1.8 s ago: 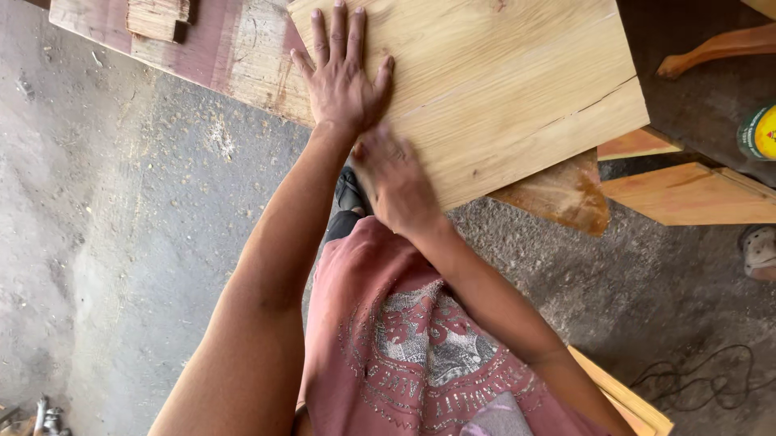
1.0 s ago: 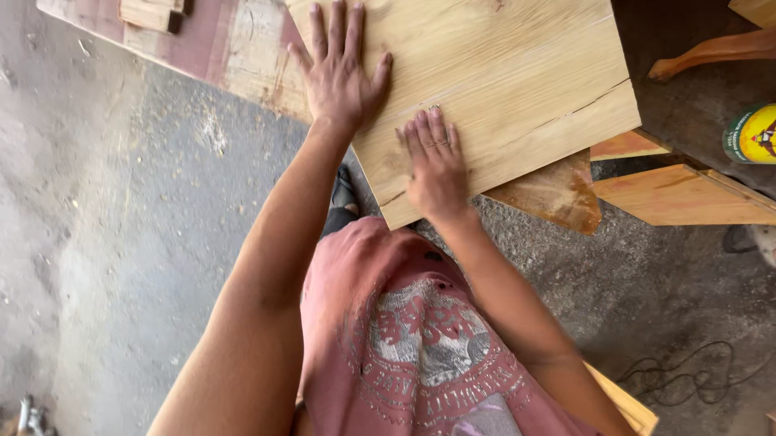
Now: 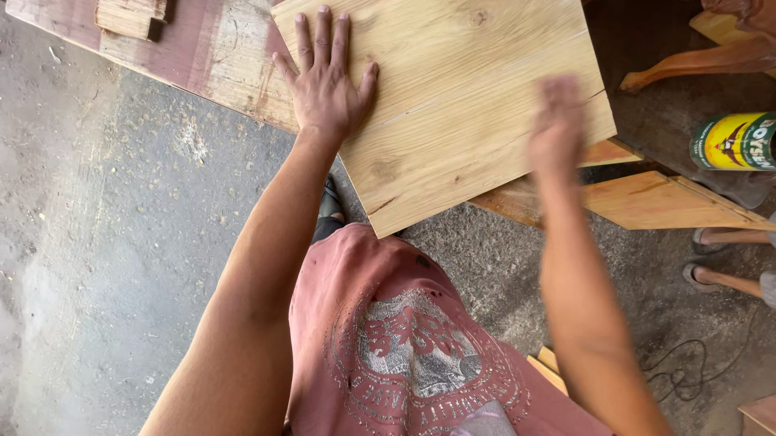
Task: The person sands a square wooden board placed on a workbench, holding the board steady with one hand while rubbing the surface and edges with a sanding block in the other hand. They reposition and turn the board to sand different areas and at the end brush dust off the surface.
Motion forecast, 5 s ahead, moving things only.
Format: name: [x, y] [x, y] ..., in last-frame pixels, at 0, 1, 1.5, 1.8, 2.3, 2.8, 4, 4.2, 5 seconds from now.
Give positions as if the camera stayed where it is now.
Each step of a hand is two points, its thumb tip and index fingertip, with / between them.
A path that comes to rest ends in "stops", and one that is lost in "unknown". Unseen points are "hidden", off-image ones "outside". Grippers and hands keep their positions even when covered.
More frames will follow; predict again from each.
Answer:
square pale wooden board: [446, 85] [443, 93] [441, 95] [441, 93] [439, 96] [433, 110] [439, 82] [446, 101] [437, 86]
folded maroon sandpaper: hidden hidden hidden hidden [605, 125] [567, 149] [499, 312] [544, 281] [266, 220]
left hand: [371, 66]/[339, 14] [367, 65]/[335, 14] [366, 63]/[333, 13] [364, 65]/[331, 15] [368, 65]/[334, 14] [364, 63]/[328, 20] [360, 197]/[397, 168] [325, 196]/[339, 155] [284, 191]/[281, 139]
right hand: [512, 115]/[511, 94] [531, 116]/[540, 90] [506, 107]/[518, 80] [515, 115]/[522, 87] [559, 140]/[559, 108] [532, 154]/[538, 125] [465, 303]/[502, 285] [506, 282]/[554, 251] [312, 244]/[295, 180]

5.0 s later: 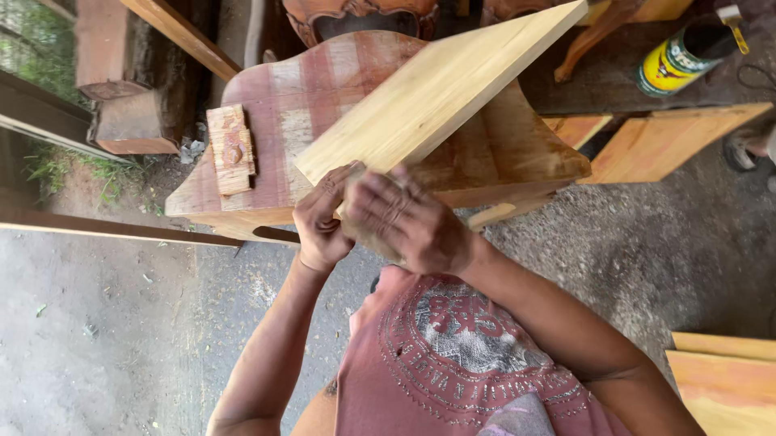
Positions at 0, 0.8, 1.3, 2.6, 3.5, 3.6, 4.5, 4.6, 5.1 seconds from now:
square pale wooden board: [430, 97] [429, 104] [435, 153] [440, 159] [421, 135] [422, 140] [424, 114] [424, 111] [425, 100]
folded maroon sandpaper: [373, 212] [517, 88] [623, 180] [494, 224] [508, 197] [536, 191] [441, 172] [374, 172] [402, 176]
left hand: [372, 205]/[360, 173] [370, 201]/[355, 169] [397, 257]/[410, 230] [428, 151]/[399, 118] [398, 120]/[381, 86] [393, 113]/[375, 79] [359, 193]/[319, 165] [355, 196]/[312, 171] [349, 186]/[308, 170]
right hand: [405, 217]/[381, 176] [479, 111]/[471, 66] [605, 177]/[614, 151] [479, 225]/[477, 202] [493, 208]/[495, 185] [506, 209]/[507, 185] [426, 201]/[415, 181] [394, 202]/[374, 183] [407, 196]/[393, 185]

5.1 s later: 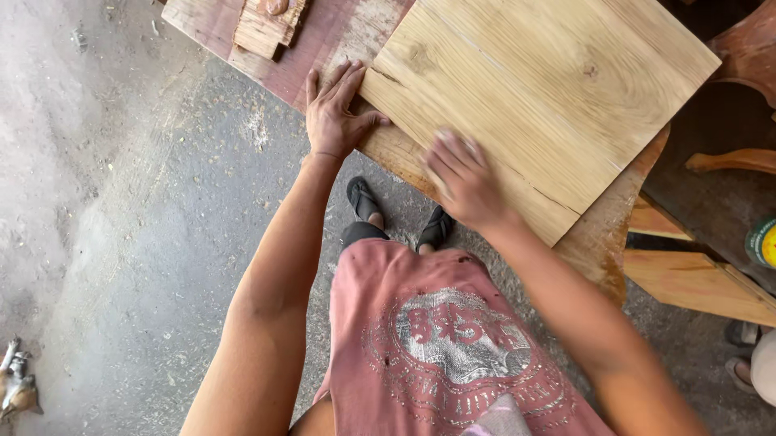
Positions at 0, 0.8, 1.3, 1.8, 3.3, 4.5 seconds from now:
square pale wooden board: [540, 94] [540, 96] [546, 105] [547, 84] [546, 78] [535, 87]
folded maroon sandpaper: [449, 155] [478, 142] [429, 134] [458, 102] [589, 195] [605, 152]
left hand: [390, 123]/[362, 72] [383, 75]/[369, 58] [394, 72]/[365, 43] [390, 70]/[366, 41] [388, 78]/[370, 42] [385, 83]/[365, 48]
right hand: [437, 178]/[432, 157] [456, 175]/[452, 145] [434, 174]/[424, 145] [443, 135]/[439, 110] [552, 204]/[543, 175] [565, 150]/[552, 116]

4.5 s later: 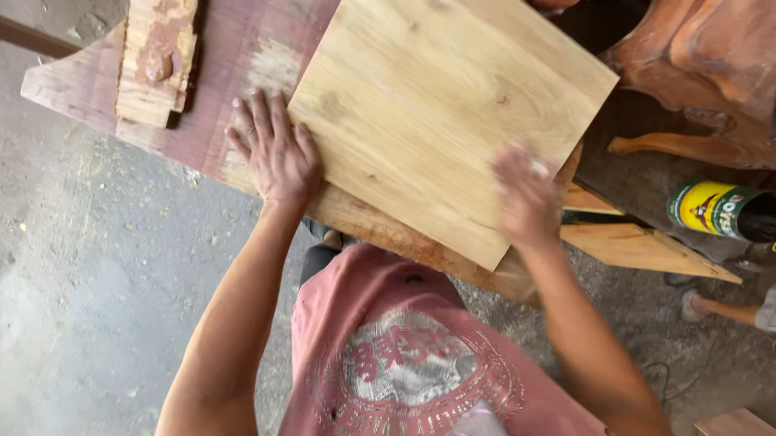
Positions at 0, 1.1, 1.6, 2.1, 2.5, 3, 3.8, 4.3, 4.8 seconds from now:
square pale wooden board: [451, 109] [452, 112] [457, 96] [452, 99] [448, 105] [451, 130] [401, 192] [396, 207] [422, 207]
folded maroon sandpaper: [524, 170] [492, 121] [394, 9] [472, 17] [530, 23] [543, 147] [472, 304] [458, 298] [458, 282]
left hand: [300, 125]/[272, 90] [302, 120]/[276, 86] [311, 123]/[276, 90] [311, 125]/[276, 90] [311, 129]/[278, 96] [308, 123]/[274, 90] [285, 274]/[271, 219] [289, 224]/[309, 204] [315, 244]/[360, 217]
right hand: [489, 169]/[470, 141] [467, 130]/[454, 101] [390, 34]/outside outside [504, 37]/[514, 1] [514, 152]/[534, 127] [467, 308]/[483, 288] [441, 296]/[445, 276] [430, 273]/[439, 254]

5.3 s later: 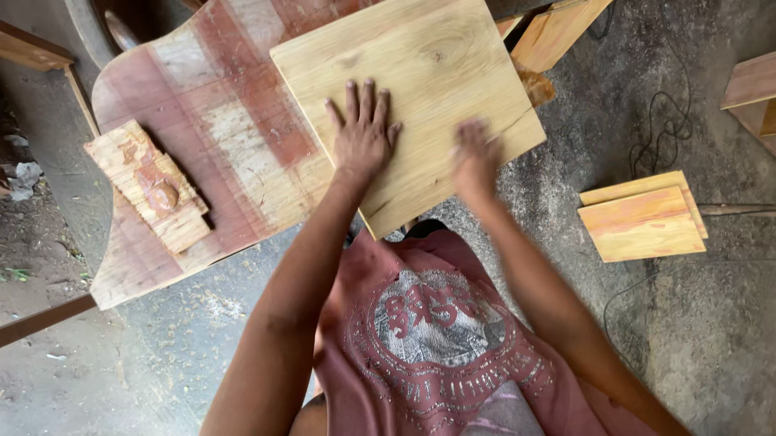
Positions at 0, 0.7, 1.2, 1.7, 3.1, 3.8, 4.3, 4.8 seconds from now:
square pale wooden board: [409, 107] [405, 110] [402, 99] [427, 90] [429, 98] stops
folded maroon sandpaper: [475, 138] [482, 121] [441, 115] [458, 120] [443, 91] [414, 123] [421, 127] [467, 67]
left hand: [398, 122]/[382, 87] [387, 126]/[371, 93] [372, 236]/[357, 197] [430, 223]/[420, 190] [350, 112]/[309, 92] stops
right hand: [452, 147]/[450, 128] [459, 128]/[449, 107] [434, 131]/[419, 113] [447, 136]/[439, 113] [440, 87]/[419, 71] [421, 106]/[412, 85] [430, 105]/[418, 84] [459, 81]/[445, 67]

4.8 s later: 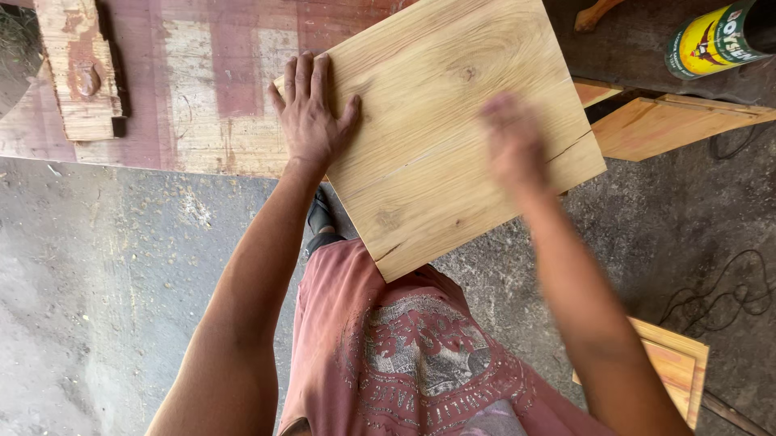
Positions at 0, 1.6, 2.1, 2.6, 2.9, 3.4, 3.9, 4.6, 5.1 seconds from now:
square pale wooden board: [443, 127] [445, 121] [444, 120] [443, 120] [443, 119] [445, 121] [448, 122] [434, 118] [358, 92]
folded maroon sandpaper: [507, 115] [422, 130] [541, 41] [517, 57] [547, 29] outside outside [499, 162] [347, 158]
left hand: [355, 100]/[320, 56] [352, 89]/[323, 55] [356, 91]/[325, 58] [358, 90]/[324, 55] [357, 92]/[324, 56] [353, 90]/[324, 59] [351, 91]/[324, 58] [318, 126]/[282, 99] [313, 167]/[314, 144]
right hand: [489, 126]/[484, 102] [416, 126]/[408, 113] [484, 67]/[479, 60] [482, 77]/[470, 53] [514, 48]/[507, 38] [478, 28]/[476, 4] outside [470, 170]/[475, 148] [356, 134]/[366, 120]

